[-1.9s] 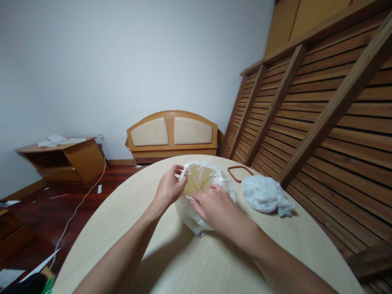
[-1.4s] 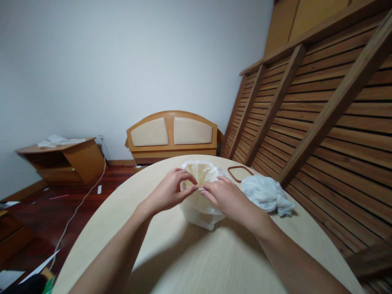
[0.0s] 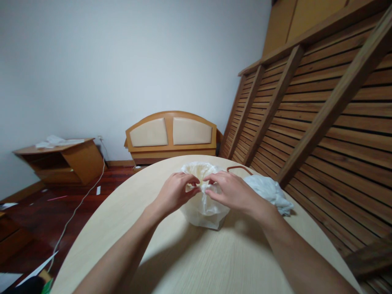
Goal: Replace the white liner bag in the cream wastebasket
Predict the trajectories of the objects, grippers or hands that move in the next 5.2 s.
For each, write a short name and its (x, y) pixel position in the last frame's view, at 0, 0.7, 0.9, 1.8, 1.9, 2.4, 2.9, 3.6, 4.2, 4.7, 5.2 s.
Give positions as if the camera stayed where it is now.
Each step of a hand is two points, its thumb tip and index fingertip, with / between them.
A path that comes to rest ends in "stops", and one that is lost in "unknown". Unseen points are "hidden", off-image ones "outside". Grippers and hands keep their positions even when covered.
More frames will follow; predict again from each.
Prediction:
left hand: (200, 189)/(198, 186) (195, 190)/(197, 187) (197, 191)/(198, 187) (193, 189)/(193, 187) (193, 188)/(193, 189) (190, 188)/(191, 185) (192, 189)/(195, 186) (195, 191)/(193, 187) (202, 195)/(203, 188) (204, 194)/(205, 193) (205, 197)/(205, 196)
right hand: (205, 191)/(202, 182) (207, 191)/(198, 182) (206, 190)/(197, 182) (206, 191)/(204, 184) (206, 190)/(205, 186) (203, 189)/(202, 186) (204, 189)/(199, 184) (208, 190)/(208, 189) (215, 197)/(210, 185) (223, 187)/(216, 179) (227, 191)/(229, 192)

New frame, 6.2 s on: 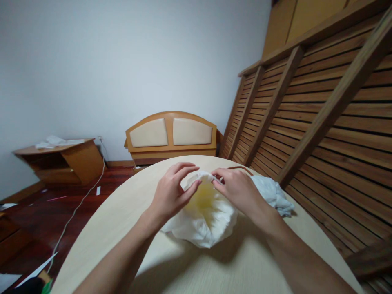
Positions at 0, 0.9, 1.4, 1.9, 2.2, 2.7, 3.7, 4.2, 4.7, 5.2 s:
white plastic liner bag: (202, 212) (198, 217) (199, 217) (199, 216) (199, 217) (199, 217) (192, 219) (197, 219) (195, 217) (197, 209)
left hand: (200, 181)/(201, 171) (195, 184)/(200, 182) (194, 184)/(199, 180) (193, 184)/(199, 178) (192, 183)/(200, 177) (193, 184)/(203, 177) (192, 179)/(196, 175) (202, 188)/(207, 187) (201, 182)/(202, 181) (193, 173)/(190, 173)
right hand: (215, 179)/(211, 178) (206, 184)/(202, 177) (207, 183)/(200, 171) (211, 182)/(205, 183) (212, 186)/(205, 174) (208, 182)/(202, 179) (202, 198)/(197, 203) (205, 205)/(196, 202) (202, 210)/(196, 213) (184, 211)/(193, 211)

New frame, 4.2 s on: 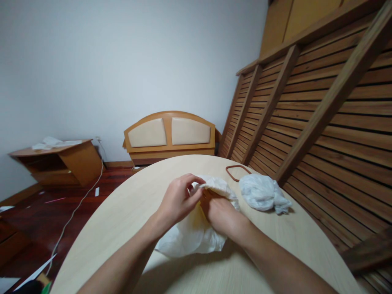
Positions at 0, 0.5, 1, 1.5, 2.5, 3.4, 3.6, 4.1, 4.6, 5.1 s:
white plastic liner bag: (195, 219) (194, 217) (195, 209) (196, 208) (200, 208) (203, 205) (203, 210) (207, 214) (208, 216) (204, 201)
cream wastebasket: (202, 212) (205, 208) (204, 201) (204, 201) (206, 202) (208, 201) (208, 205) (212, 210) (213, 212) (209, 197)
left hand: (200, 188)/(205, 187) (199, 182)/(200, 180) (192, 174)/(189, 173) (196, 182)/(199, 176) (199, 204)/(198, 198) (192, 179)/(189, 165) (192, 175)/(190, 170) (197, 180)/(196, 175) (198, 180)/(197, 173) (193, 175)/(189, 171)
right hand: (204, 204)/(195, 202) (201, 210)/(195, 212) (183, 211)/(192, 211) (197, 204)/(203, 210) (209, 206)/(205, 204) (227, 184)/(225, 188) (224, 186)/(222, 189) (219, 171)/(221, 165) (222, 175)/(217, 173) (222, 167)/(217, 161)

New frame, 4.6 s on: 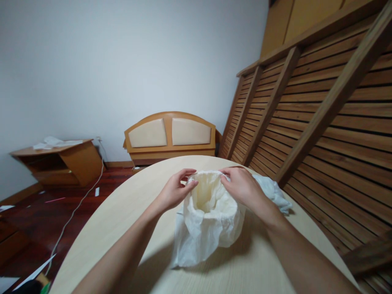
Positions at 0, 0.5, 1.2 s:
white plastic liner bag: (208, 216) (204, 201) (201, 204)
cream wastebasket: (214, 213) (209, 197) (206, 200)
left hand: (199, 180)/(197, 173) (193, 175)/(190, 171) (186, 177)/(184, 182)
right hand: (222, 175)/(217, 173) (223, 168)/(217, 161) (215, 170)/(215, 159)

